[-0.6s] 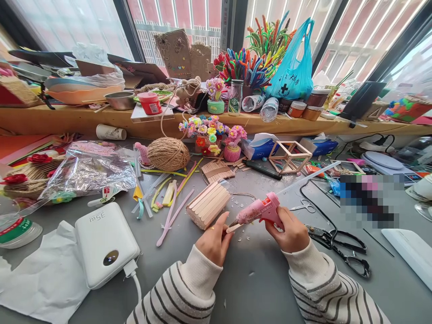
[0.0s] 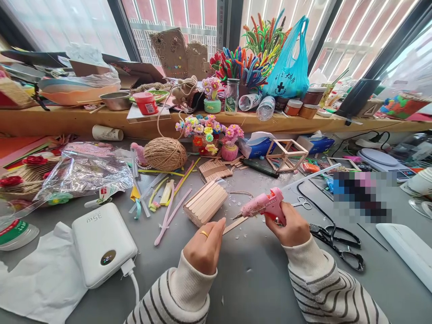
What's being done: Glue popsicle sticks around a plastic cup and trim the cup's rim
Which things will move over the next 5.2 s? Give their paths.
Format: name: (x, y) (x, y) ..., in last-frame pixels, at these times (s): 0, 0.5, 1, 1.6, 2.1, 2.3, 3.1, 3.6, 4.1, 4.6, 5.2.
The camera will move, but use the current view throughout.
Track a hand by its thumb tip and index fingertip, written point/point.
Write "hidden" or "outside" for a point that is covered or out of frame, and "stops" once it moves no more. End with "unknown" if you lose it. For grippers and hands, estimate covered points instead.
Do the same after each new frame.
left hand: (221, 228)/(226, 221) (223, 226)/(230, 222) (216, 227)/(222, 218) (219, 231)/(222, 232) (220, 229)/(225, 228) (220, 229)/(226, 228) (225, 231)/(223, 218) (224, 232)/(219, 214) stops
right hand: (269, 212)/(273, 212) (267, 213)/(272, 211) (269, 211)/(275, 214) (269, 210)/(276, 214) (269, 209)/(278, 213) (269, 209)/(278, 213) (266, 212)/(275, 214) (264, 216)/(272, 219) stops

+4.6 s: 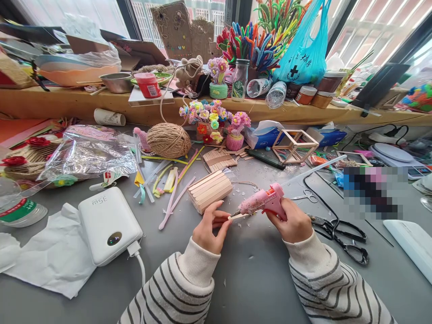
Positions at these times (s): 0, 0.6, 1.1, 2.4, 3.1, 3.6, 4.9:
pink hot glue gun: (265, 200) (264, 199) (265, 199) (265, 199) (270, 196) (293, 179) (273, 175)
left hand: (226, 220)/(221, 203) (227, 219)/(221, 203) (227, 219)/(222, 203) (227, 219)/(221, 203) (227, 219)/(222, 204) (225, 219)/(225, 207) (278, 229)/(291, 249)
right hand: (267, 207)/(272, 205) (267, 207)/(271, 204) (267, 207)/(271, 204) (267, 208)/(272, 203) (272, 204)/(278, 201) (289, 191)/(294, 193) (276, 185)/(284, 171)

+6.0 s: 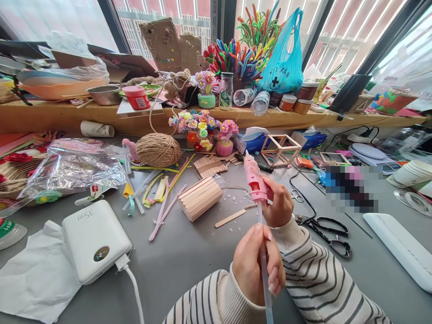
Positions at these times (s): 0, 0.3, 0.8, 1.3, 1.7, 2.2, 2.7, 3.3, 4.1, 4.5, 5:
pink hot glue gun: (255, 180) (256, 180) (255, 179) (254, 181) (253, 182) (250, 183) (276, 177) (269, 195) (249, 208) stops
left hand: (257, 224)/(271, 241) (259, 222)/(273, 238) (256, 221)/(272, 236) (256, 220)/(272, 235) (254, 219)/(269, 234) (259, 220)/(276, 235) (220, 246)/(218, 244) (215, 231)/(212, 222) (214, 231)/(212, 223) (214, 231)/(212, 222) (214, 230)/(214, 217)
right hand: (261, 189)/(263, 179) (263, 189)/(263, 180) (261, 191)/(262, 182) (260, 191)/(260, 183) (260, 192)/(259, 182) (259, 192)/(258, 182) (276, 190)/(274, 186) (262, 208)/(273, 211) (252, 216)/(257, 213) stops

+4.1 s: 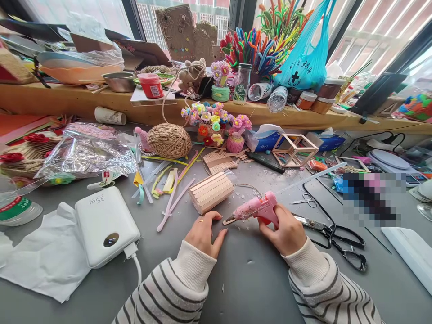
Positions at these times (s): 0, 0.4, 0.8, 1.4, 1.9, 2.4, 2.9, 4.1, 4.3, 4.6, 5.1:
pink hot glue gun: (259, 208) (258, 208) (258, 208) (258, 209) (260, 210) (260, 209) (262, 208) (267, 207) (268, 206) (269, 206) (273, 204)
left hand: (221, 227)/(220, 219) (221, 228)/(220, 218) (221, 227)/(222, 213) (221, 227)/(221, 210) stops
right hand: (262, 216)/(267, 214) (262, 217)/(266, 213) (262, 217)/(267, 214) (263, 218)/(265, 212) (267, 218)/(268, 215) (269, 218)/(267, 210) (271, 219)/(270, 216) (276, 216)/(274, 213) (278, 216)/(275, 214) (278, 216)/(275, 210) (284, 215)/(280, 211)

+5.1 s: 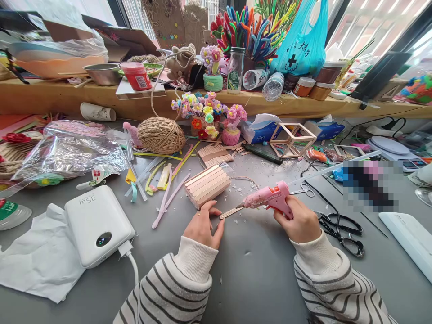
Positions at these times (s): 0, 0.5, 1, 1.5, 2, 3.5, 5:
pink hot glue gun: (270, 196) (273, 196) (274, 196) (276, 196) (278, 195) (282, 195) (283, 195)
right hand: (281, 206)/(276, 202) (284, 206)/(281, 204) (286, 206)/(284, 208) (286, 204)/(285, 207) (287, 204)/(286, 205) (282, 203)/(289, 205) (290, 204)/(292, 207)

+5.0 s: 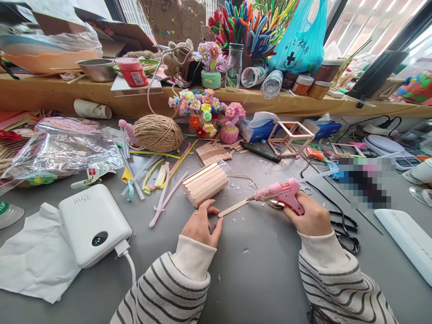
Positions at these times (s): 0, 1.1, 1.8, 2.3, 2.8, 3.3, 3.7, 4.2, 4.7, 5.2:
pink hot glue gun: (281, 193) (281, 192) (282, 192) (282, 192) (282, 191) (281, 192) (281, 192) (281, 191) (286, 185) (272, 167)
right hand: (288, 202)/(290, 205) (287, 200)/(289, 202) (287, 201)/(290, 201) (288, 201)/(290, 199) (286, 200)/(289, 198) (288, 200)/(288, 202) (291, 201)/(288, 200) (291, 202)/(287, 197) (279, 193)/(291, 197) (267, 173)/(276, 178)

